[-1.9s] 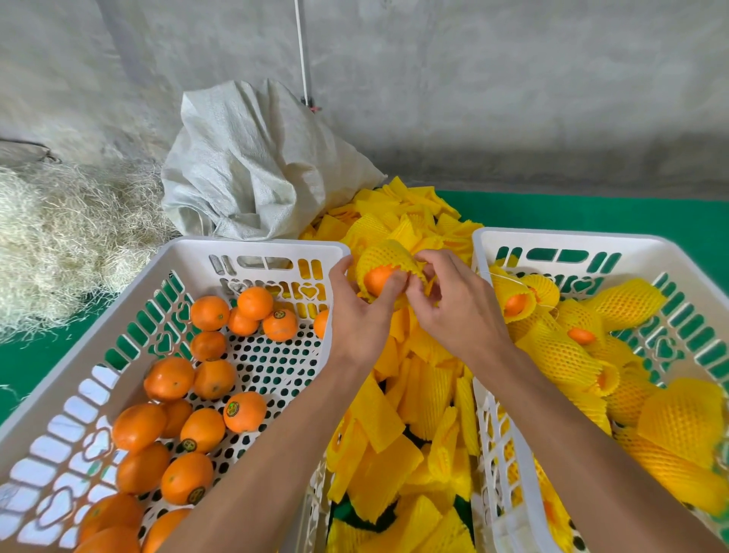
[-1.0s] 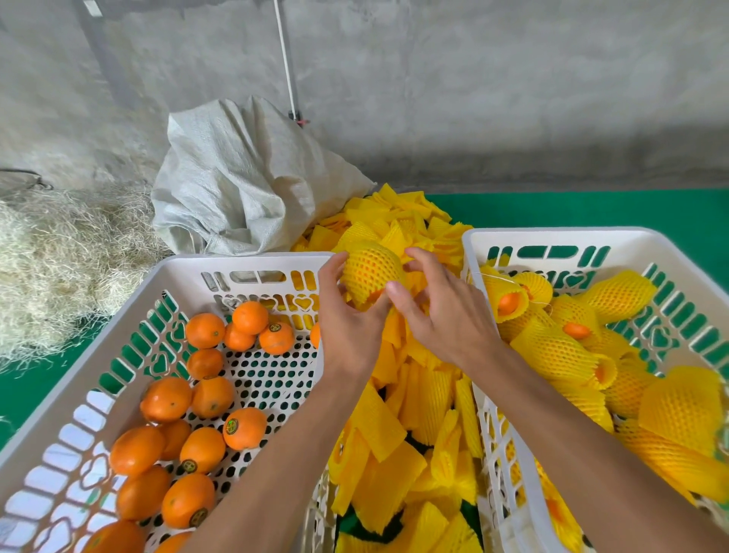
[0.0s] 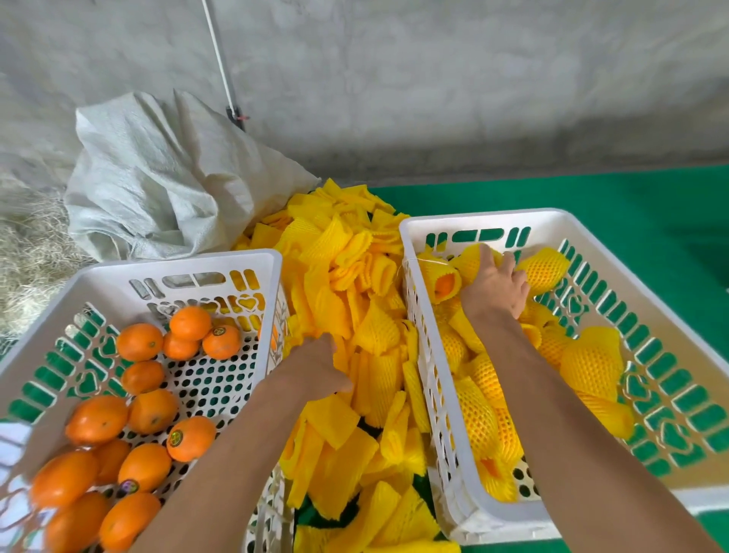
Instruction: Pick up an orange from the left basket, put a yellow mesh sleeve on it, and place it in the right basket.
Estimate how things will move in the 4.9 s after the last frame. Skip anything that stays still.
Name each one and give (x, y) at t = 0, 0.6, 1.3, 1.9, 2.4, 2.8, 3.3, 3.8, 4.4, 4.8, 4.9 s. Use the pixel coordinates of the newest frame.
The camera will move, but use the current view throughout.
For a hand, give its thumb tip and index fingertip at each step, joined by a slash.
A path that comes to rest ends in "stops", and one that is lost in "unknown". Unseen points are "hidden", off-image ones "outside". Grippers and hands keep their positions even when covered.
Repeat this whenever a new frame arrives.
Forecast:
yellow mesh sleeve: (476, 262) (536, 310) stops
yellow mesh sleeve: hidden hidden (352, 308) (345, 274) (332, 276) (321, 276) (336, 267) (348, 271) (342, 272) (321, 292) (317, 295)
left hand: (348, 384)/(336, 346) (327, 369)/(333, 348) (350, 339)/(345, 306) (336, 291)/(327, 281) (332, 282)/(309, 269) (301, 262)/(296, 290) (326, 271)/(314, 279) (336, 280)/(315, 271) (294, 263)/(286, 249) (213, 394)/(212, 399) (214, 434)/(200, 412)
right hand: (479, 294)/(486, 250) (363, 308)/(367, 304) (347, 310)/(354, 293) (357, 279)/(343, 245) (346, 276)/(352, 283) (338, 266)/(339, 268) (353, 264)/(342, 263) (355, 247)/(346, 256) (361, 238)/(357, 266) (327, 272)/(331, 265) (324, 277)/(328, 267)

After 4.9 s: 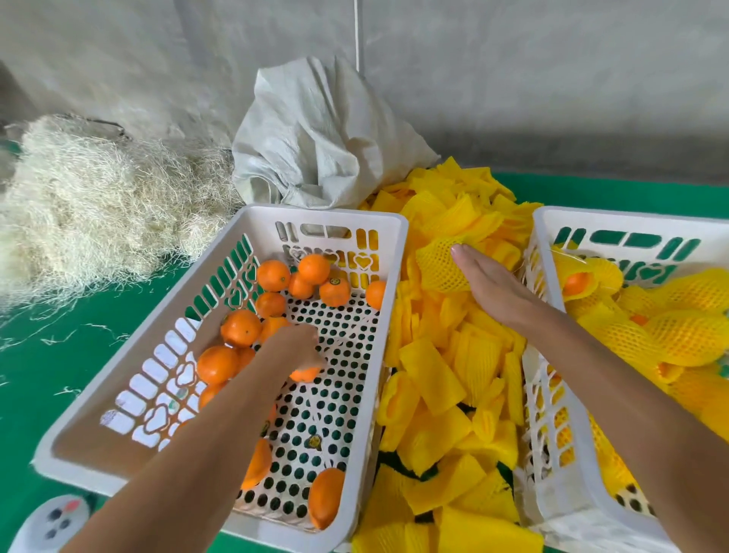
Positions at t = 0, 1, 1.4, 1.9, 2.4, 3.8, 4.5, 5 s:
orange: (305, 368) (424, 237) (432, 241) (417, 223) (464, 239) (465, 255) (440, 239) (473, 238)
yellow mesh sleeve: (442, 265) (473, 244) (489, 251) (479, 260) (489, 266) (476, 238) (457, 204) (480, 225)
left hand: (323, 365)/(313, 345) (426, 224)/(419, 215) (426, 224)/(425, 218) (423, 225)/(394, 214) (450, 241)/(443, 219) (475, 256)/(474, 252) (415, 221)/(447, 242) (467, 263)/(460, 236)
right hand: (458, 247)/(455, 241) (478, 250)/(468, 244) (493, 266)/(484, 266) (452, 256)/(448, 231) (467, 246)/(452, 248) (470, 282)/(475, 284) (456, 245)/(456, 230) (457, 236)/(500, 197)

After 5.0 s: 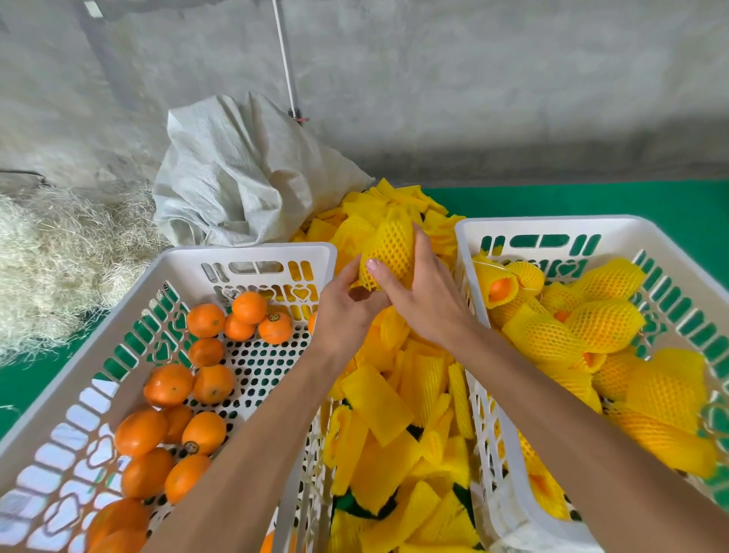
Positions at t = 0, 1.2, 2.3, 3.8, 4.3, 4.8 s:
orange: (386, 262) (517, 226) hidden hidden hidden hidden
yellow mesh sleeve: (388, 250) (512, 218) (568, 296) stops
yellow mesh sleeve: (377, 404) (377, 404) (372, 409) (373, 263) stops
left hand: (390, 286)/(381, 260) (389, 276)/(394, 263) (356, 274)/(362, 260) (360, 267)/(361, 267) (365, 284)/(359, 258) (380, 291)/(380, 286)
right hand: (372, 262)/(412, 219) (491, 244)/(546, 202) (373, 421)/(347, 378) (369, 277)/(387, 264) (404, 260)/(387, 270) (394, 261)/(387, 261)

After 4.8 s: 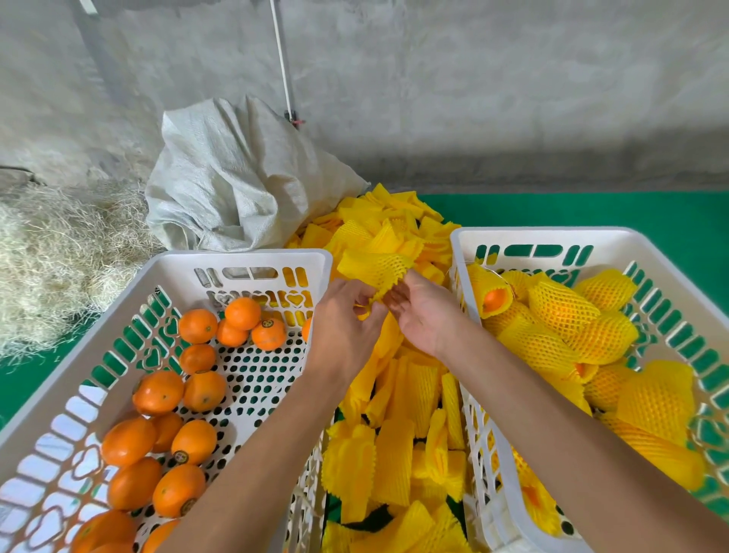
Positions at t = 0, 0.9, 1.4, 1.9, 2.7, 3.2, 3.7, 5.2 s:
orange: (194, 441) (194, 441) (194, 441) (194, 441) (187, 441) (263, 283) (330, 255) (372, 275)
yellow mesh sleeve: (374, 271) (373, 270) (378, 279) (369, 285) (358, 310) (365, 290) (382, 278) (387, 268)
left hand: (376, 300)/(376, 295) (373, 293)/(374, 296) (387, 306)/(382, 304) (329, 284)/(333, 281) (234, 433)/(234, 405) (287, 288)/(285, 276) (312, 253)/(313, 257) (381, 289)/(371, 258)
right hand: (390, 270)/(384, 270) (382, 280)/(385, 290) (393, 293)/(381, 280) (381, 302)/(394, 311) (380, 323)/(391, 325) (384, 312)/(380, 319) (375, 283)/(371, 273) (386, 278)/(376, 268)

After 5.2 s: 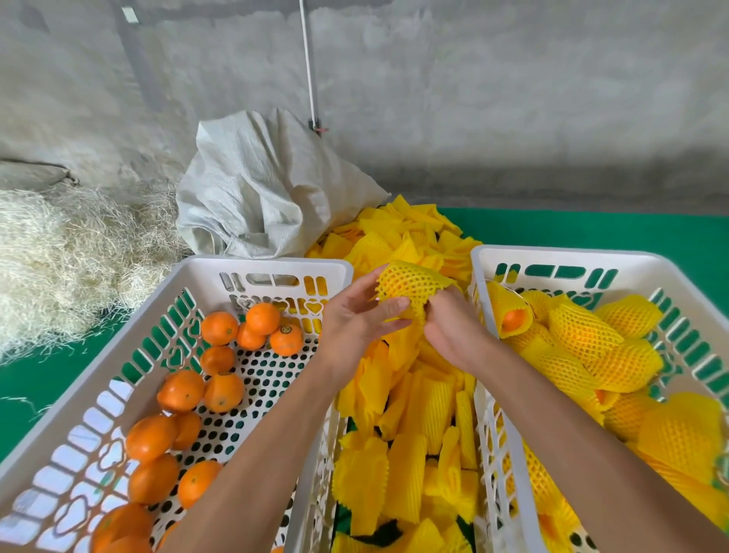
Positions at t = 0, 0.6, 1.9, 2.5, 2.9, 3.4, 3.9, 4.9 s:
orange: (395, 291) (382, 274) (418, 295) (418, 306) (422, 311) (433, 305) (430, 302) (420, 297)
yellow mesh sleeve: (410, 285) (394, 271) (414, 294) (414, 305) (418, 309) (430, 305) (425, 304) (415, 298)
left hand: (401, 304)/(393, 272) (378, 273)/(378, 278) (395, 289)/(391, 283) (404, 294)/(400, 298) (415, 306)/(414, 314) (431, 331)/(426, 325) (403, 301)/(415, 304) (376, 289)/(380, 283)
right hand: (407, 293)/(397, 282) (422, 267)/(439, 243) (387, 312)/(410, 260) (384, 323)/(406, 267) (388, 334)/(405, 275) (409, 329)/(419, 276) (392, 327)/(418, 281) (391, 322)/(412, 273)

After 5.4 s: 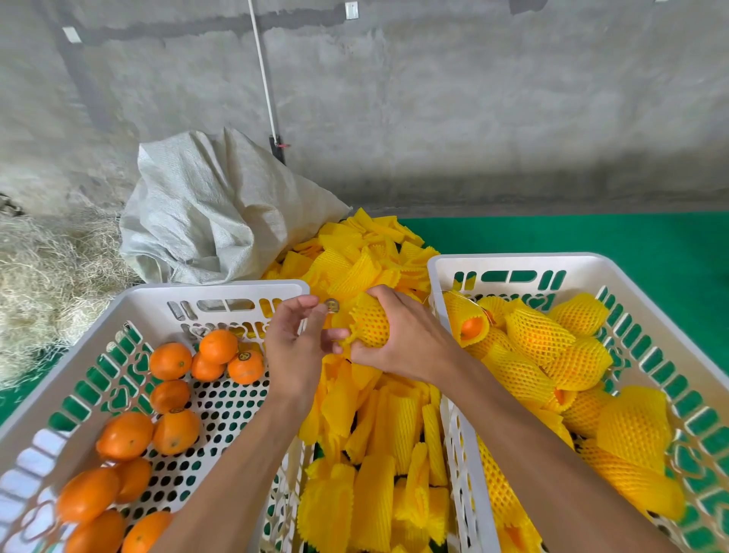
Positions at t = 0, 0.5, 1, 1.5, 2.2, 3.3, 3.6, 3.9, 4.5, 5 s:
yellow mesh sleeve: (368, 320) (370, 323) (368, 323) (355, 322) (482, 295) (486, 300) stops
yellow mesh sleeve: hidden hidden hidden hidden hidden (350, 316) (347, 313) (356, 307) (352, 333) (352, 335)
left hand: (320, 305)/(317, 302) (348, 322)/(350, 310) (351, 320)/(326, 298) (352, 310)/(372, 327) (386, 426)/(380, 394) (356, 309)/(340, 301) (332, 317)/(331, 296) (315, 313)/(315, 300) (240, 383)/(224, 368) (194, 424)/(203, 401)
right hand: (351, 343)/(365, 291) (355, 350)/(364, 294) (357, 347)/(357, 297) (349, 343)/(345, 289) (468, 304)/(481, 283) (354, 304)/(343, 304) (345, 316)/(351, 293) (376, 293)/(369, 291) (357, 323)/(363, 332) (355, 322)/(366, 334)

